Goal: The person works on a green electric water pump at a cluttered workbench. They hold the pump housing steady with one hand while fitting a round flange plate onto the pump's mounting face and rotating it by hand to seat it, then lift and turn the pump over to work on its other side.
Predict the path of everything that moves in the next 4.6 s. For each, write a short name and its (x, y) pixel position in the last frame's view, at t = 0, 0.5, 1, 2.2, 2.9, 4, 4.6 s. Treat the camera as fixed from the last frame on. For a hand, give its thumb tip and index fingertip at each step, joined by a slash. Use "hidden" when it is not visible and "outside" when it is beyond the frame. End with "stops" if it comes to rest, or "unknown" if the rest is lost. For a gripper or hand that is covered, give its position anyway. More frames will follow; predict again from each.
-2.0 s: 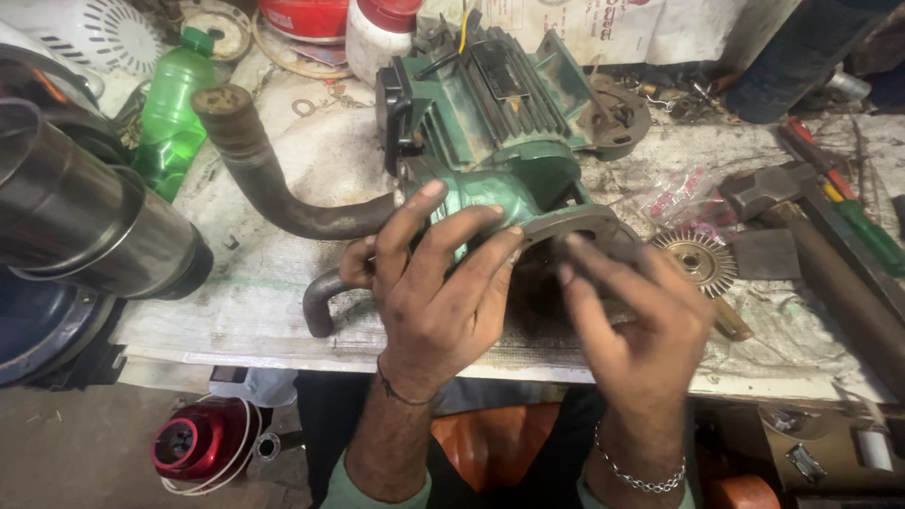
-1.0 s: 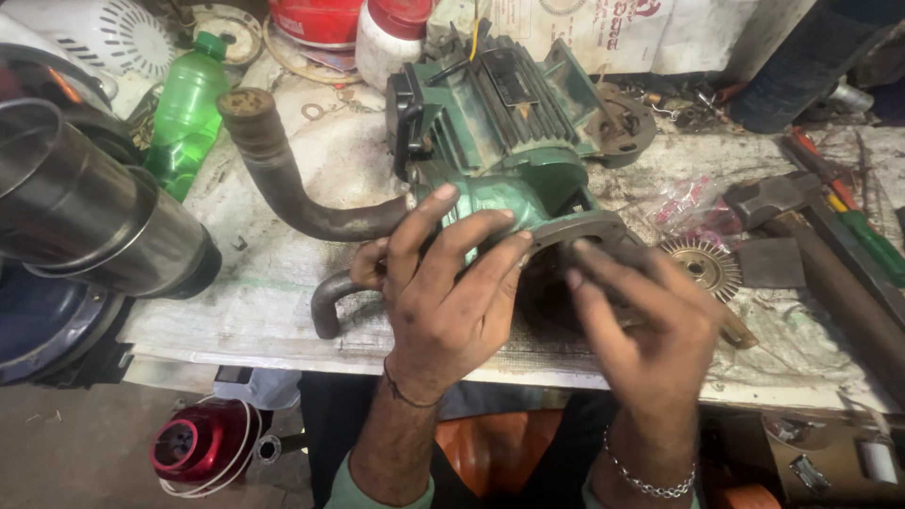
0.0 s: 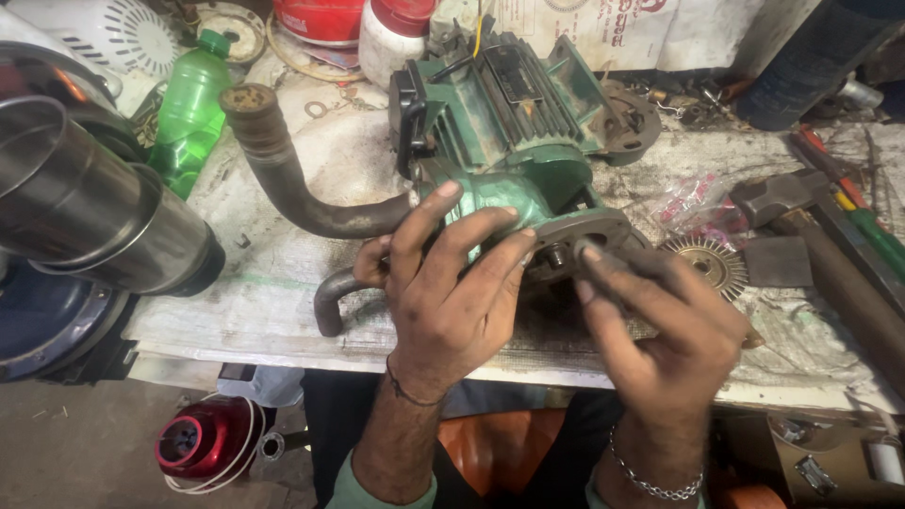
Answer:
dark folded piece of sandpaper: (612, 270) (625, 258) (629, 250) (576, 281) (617, 256) (546, 280) (553, 280)
left hand: (529, 249)/(533, 243) (527, 251)/(532, 241) (525, 252)/(534, 243) (525, 250)/(529, 238) (521, 254)/(530, 243) (486, 261)/(509, 220) (490, 275)/(503, 223)
right hand: (586, 282)/(596, 243) (588, 259)/(601, 230) (586, 256)/(602, 230) (546, 283)/(558, 253) (597, 249)/(618, 224) (524, 298)/(520, 268) (541, 296)/(541, 256)

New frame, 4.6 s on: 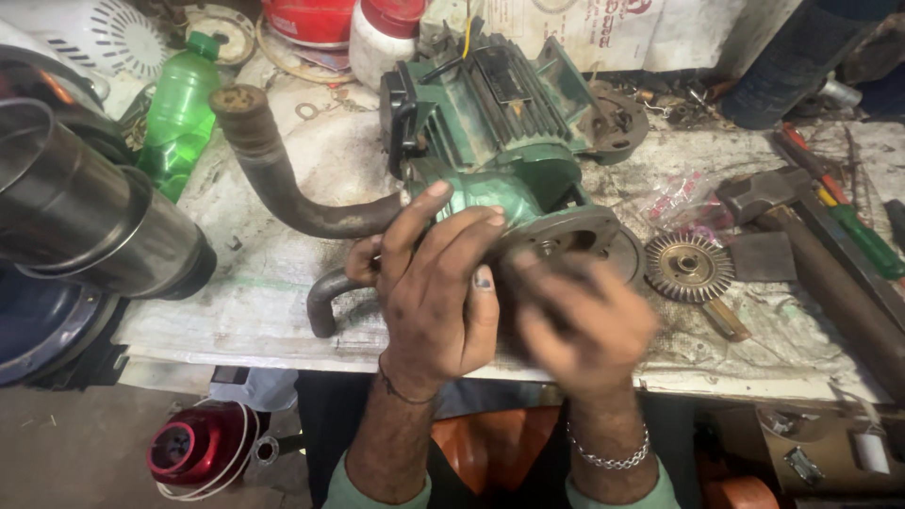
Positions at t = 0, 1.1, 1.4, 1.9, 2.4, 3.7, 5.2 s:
dark folded piece of sandpaper: (544, 277) (554, 277) (547, 279) (585, 273) (571, 285) (534, 292) (553, 269)
left hand: (482, 273)/(494, 222) (482, 271)/(497, 222) (481, 272)/(500, 222) (478, 275)/(497, 222) (479, 273)/(496, 222) (468, 282)/(486, 225) (461, 279)/(485, 224)
right hand: (532, 293)/(532, 254) (539, 281)/(551, 246) (536, 281)/(547, 250) (559, 262)/(579, 240) (542, 278)/(558, 256) (525, 299)/(519, 265) (540, 275)/(545, 242)

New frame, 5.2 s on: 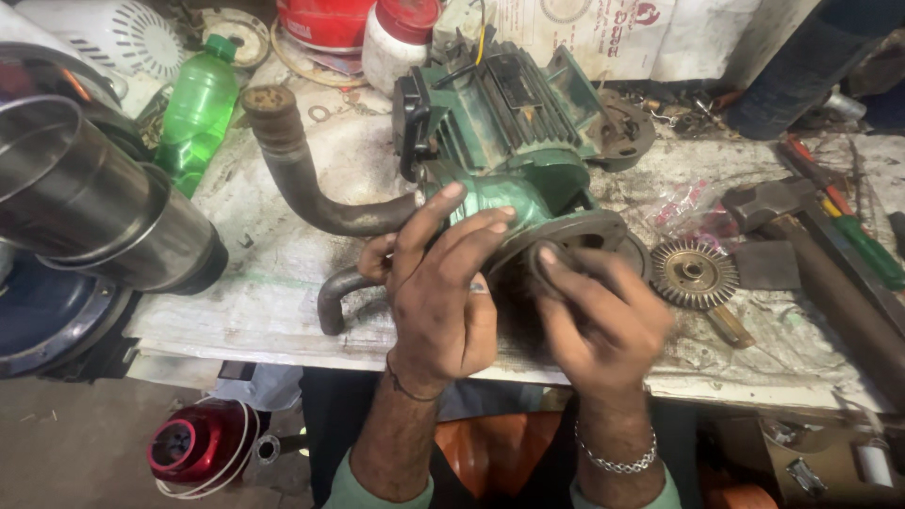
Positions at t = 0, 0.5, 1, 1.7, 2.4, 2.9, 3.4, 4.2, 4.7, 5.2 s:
dark folded piece of sandpaper: (560, 271) (579, 270) (627, 262) (622, 262) (632, 260) (623, 261) stops
left hand: (470, 279)/(496, 226) (471, 281)/(497, 228) (469, 278)/(497, 230) (469, 286)/(495, 229) (468, 282)/(496, 230) (469, 282)/(497, 229) (468, 282)/(496, 229) (538, 262)/(506, 230) (522, 256)/(503, 228) (527, 256)/(505, 229)
right hand: (547, 278)/(553, 246) (561, 274)/(571, 243) (609, 259)/(620, 251) (603, 259)/(615, 250) (614, 252)/(619, 252) (607, 254)/(616, 262) (595, 255)/(612, 246) (602, 264)/(615, 246) (592, 261)/(606, 249) (609, 261)/(619, 246)

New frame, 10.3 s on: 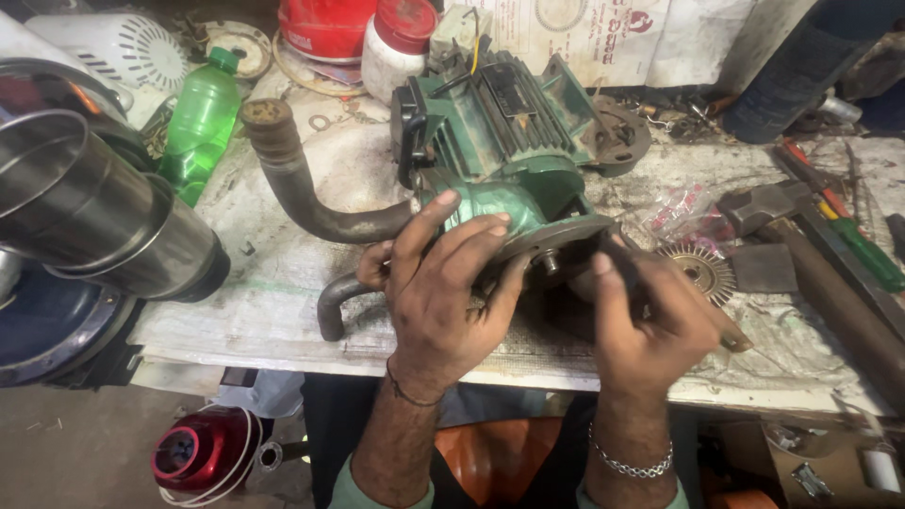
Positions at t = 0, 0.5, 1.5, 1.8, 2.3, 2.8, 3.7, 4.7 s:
right hand: (605, 256)/(610, 253) (606, 258)/(618, 237) (611, 257)/(626, 242) (607, 261)/(618, 242) (615, 262)/(623, 248) (614, 258)/(623, 258) (615, 258)/(624, 238) (596, 261)/(617, 239)

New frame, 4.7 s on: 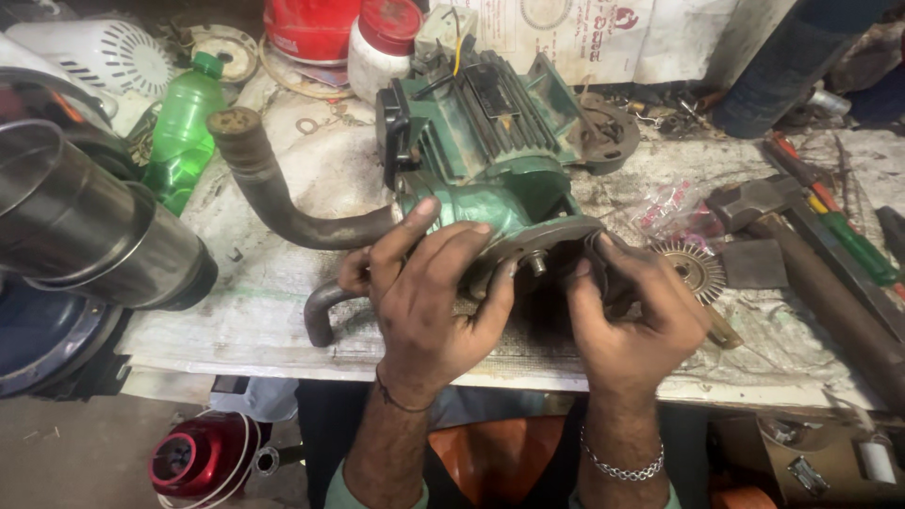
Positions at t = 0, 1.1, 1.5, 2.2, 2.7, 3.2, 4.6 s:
left hand: (508, 265)/(482, 234) (505, 268)/(482, 236) (506, 267)/(482, 235) (501, 265)/(480, 233) (497, 266)/(479, 234) (496, 268)/(477, 237) (341, 432)/(306, 205)

